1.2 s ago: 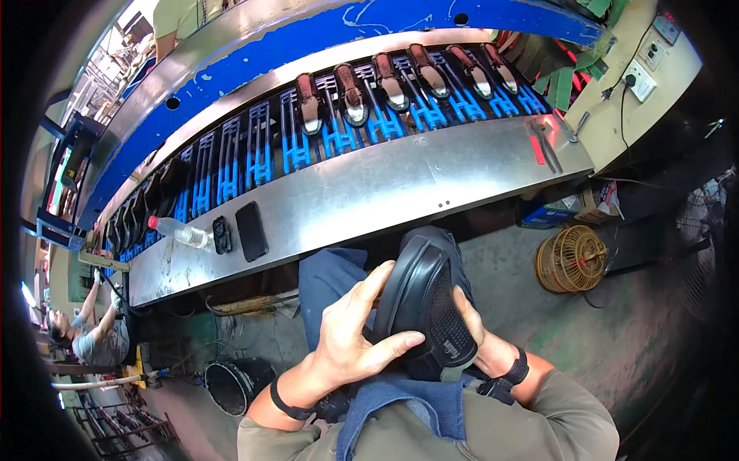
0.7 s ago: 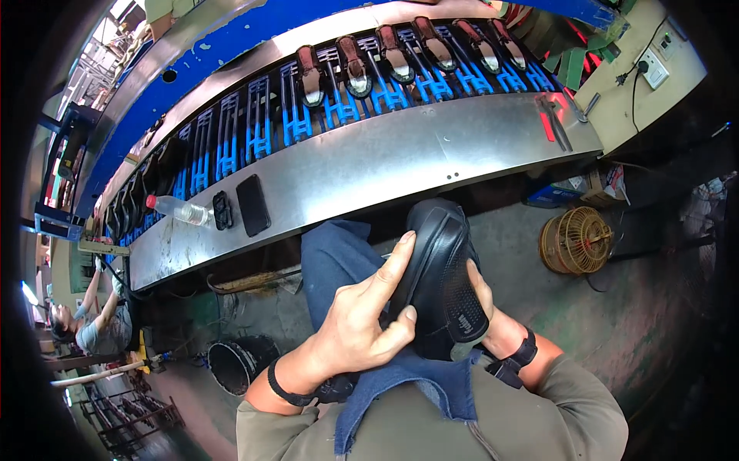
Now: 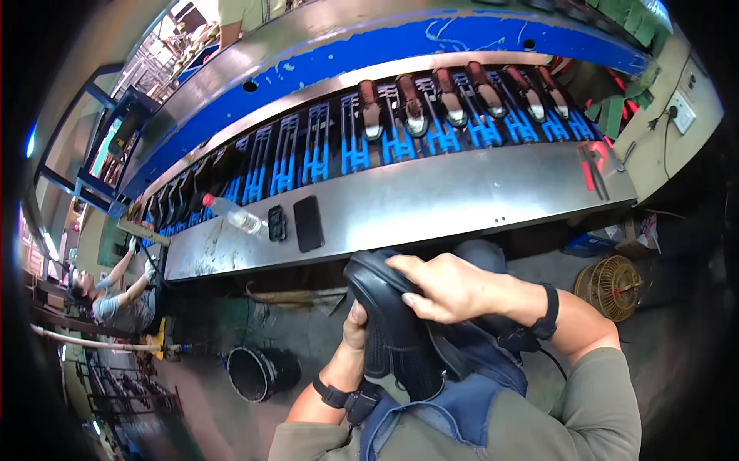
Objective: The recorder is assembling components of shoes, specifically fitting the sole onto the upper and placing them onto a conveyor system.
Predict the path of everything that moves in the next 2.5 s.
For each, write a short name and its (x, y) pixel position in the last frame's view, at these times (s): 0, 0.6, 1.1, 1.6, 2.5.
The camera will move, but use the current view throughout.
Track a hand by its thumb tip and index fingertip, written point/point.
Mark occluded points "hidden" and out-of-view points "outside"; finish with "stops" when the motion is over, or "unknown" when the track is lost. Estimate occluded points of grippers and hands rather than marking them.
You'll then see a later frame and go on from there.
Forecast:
black shoe with rubber sole: (395, 323) (413, 310) (432, 300) (436, 306) (441, 241)
left hand: (356, 303)/(403, 273) (381, 266)/(416, 267) (394, 249)/(416, 244) (430, 392)/(430, 386) (434, 250)/(430, 237)
right hand: (410, 302)/(392, 260) (459, 354)/(446, 316) (439, 237)/(431, 240) (468, 383)/(467, 377) (446, 257)/(454, 221)

